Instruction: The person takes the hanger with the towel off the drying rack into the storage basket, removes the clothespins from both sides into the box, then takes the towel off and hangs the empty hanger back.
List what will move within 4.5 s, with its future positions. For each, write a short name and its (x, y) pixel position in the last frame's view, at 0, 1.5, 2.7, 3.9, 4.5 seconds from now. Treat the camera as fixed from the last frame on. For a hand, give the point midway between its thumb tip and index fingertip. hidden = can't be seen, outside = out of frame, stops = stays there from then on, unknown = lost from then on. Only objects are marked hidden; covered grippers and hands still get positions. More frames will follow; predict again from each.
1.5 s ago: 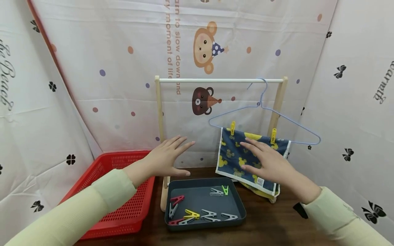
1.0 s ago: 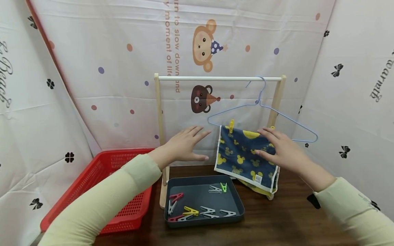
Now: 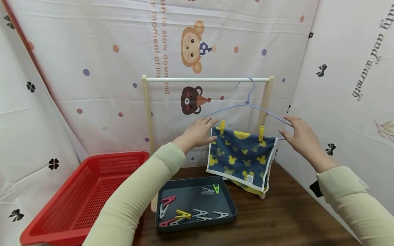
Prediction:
light blue wire hanger: (247, 104) (244, 98) (221, 98) (188, 111) (155, 92)
blue and yellow patterned towel: (241, 158) (238, 155) (212, 163) (181, 182) (152, 168)
yellow clothespin: (262, 134) (258, 128) (238, 132) (208, 146) (180, 129)
yellow clothespin: (222, 128) (217, 125) (189, 130) (155, 147) (121, 132)
left hand: (219, 129) (197, 113) (185, 111) (139, 133) (97, 116)
right hand: (285, 124) (293, 118) (273, 121) (237, 133) (238, 144)

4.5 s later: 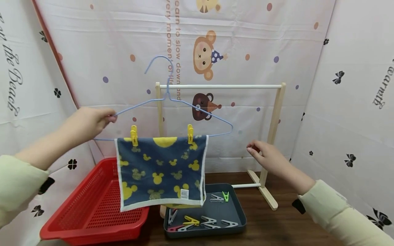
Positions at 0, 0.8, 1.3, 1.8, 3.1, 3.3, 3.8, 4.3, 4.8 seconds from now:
light blue wire hanger: (167, 98) (111, 94) (96, 106) hidden (96, 121) (97, 122) (98, 123) (100, 124) (105, 127)
blue and yellow patterned towel: (162, 172) (100, 175) (92, 183) hidden (92, 191) (92, 191) (93, 192) stops
yellow clothespin: (190, 134) (136, 132) (126, 139) hidden (125, 150) (125, 152) (127, 154) (127, 158) (119, 152)
yellow clothespin: (134, 136) (70, 133) (59, 147) hidden (59, 162) (60, 162) (61, 164) (63, 165) (66, 164)
left hand: (114, 120) (41, 108) (27, 127) unknown
right hand: (249, 151) (244, 168) (228, 169) (182, 164) (115, 146) (117, 148) (121, 152) (119, 155) (115, 152)

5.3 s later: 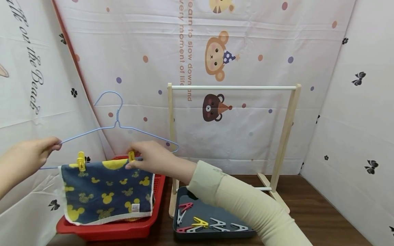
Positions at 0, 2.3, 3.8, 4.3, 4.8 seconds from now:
yellow clothespin: (131, 157) hidden (231, 212) stops
left hand: (54, 147) (47, 152) (52, 151) stops
right hand: (125, 163) (232, 217) (222, 206) (176, 184) (111, 168)

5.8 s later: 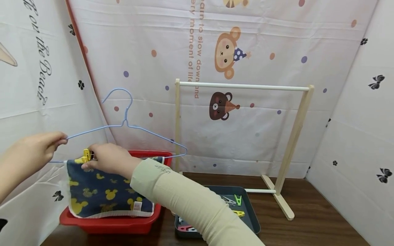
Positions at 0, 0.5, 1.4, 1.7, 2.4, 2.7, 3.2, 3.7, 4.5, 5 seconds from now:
yellow clothespin: (87, 158) (87, 160) (85, 158) (86, 152) (113, 155) (151, 172) (200, 200) (211, 203) (214, 202) (218, 205)
right hand: (81, 162) (80, 162) (81, 156) (83, 153) (112, 159) (151, 176) (200, 205) (210, 210) (216, 209) unknown

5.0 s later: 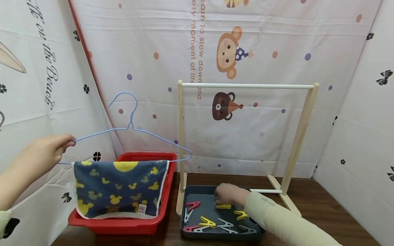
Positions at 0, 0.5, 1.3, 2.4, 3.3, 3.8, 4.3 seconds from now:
light blue wire hanger: (130, 128) (132, 125) (129, 114) (130, 94) (134, 103) (137, 120) (134, 133)
blue and yellow patterned towel: (120, 189) (120, 188) (122, 181) (121, 169) (115, 168) (115, 157) (113, 153)
left hand: (70, 144) (70, 141) (69, 133) (126, 138) (116, 132) (111, 117) (108, 106)

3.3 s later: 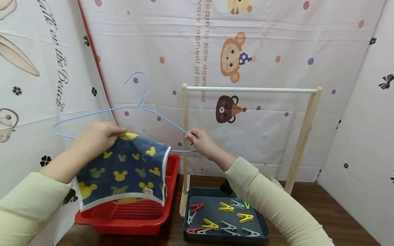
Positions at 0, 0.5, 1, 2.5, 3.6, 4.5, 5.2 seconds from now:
light blue wire hanger: (141, 105) (143, 122) (140, 134) (163, 125) (169, 116) (184, 129) (209, 124)
blue and yellow patterned towel: (122, 169) (122, 158) (121, 154) (120, 165) (133, 188) hidden (138, 198)
left hand: (123, 134) (119, 119) (116, 108) (119, 124) (129, 161) unknown
right hand: (187, 138) (188, 150) (186, 161) (206, 148) (215, 140) (233, 155) (261, 155)

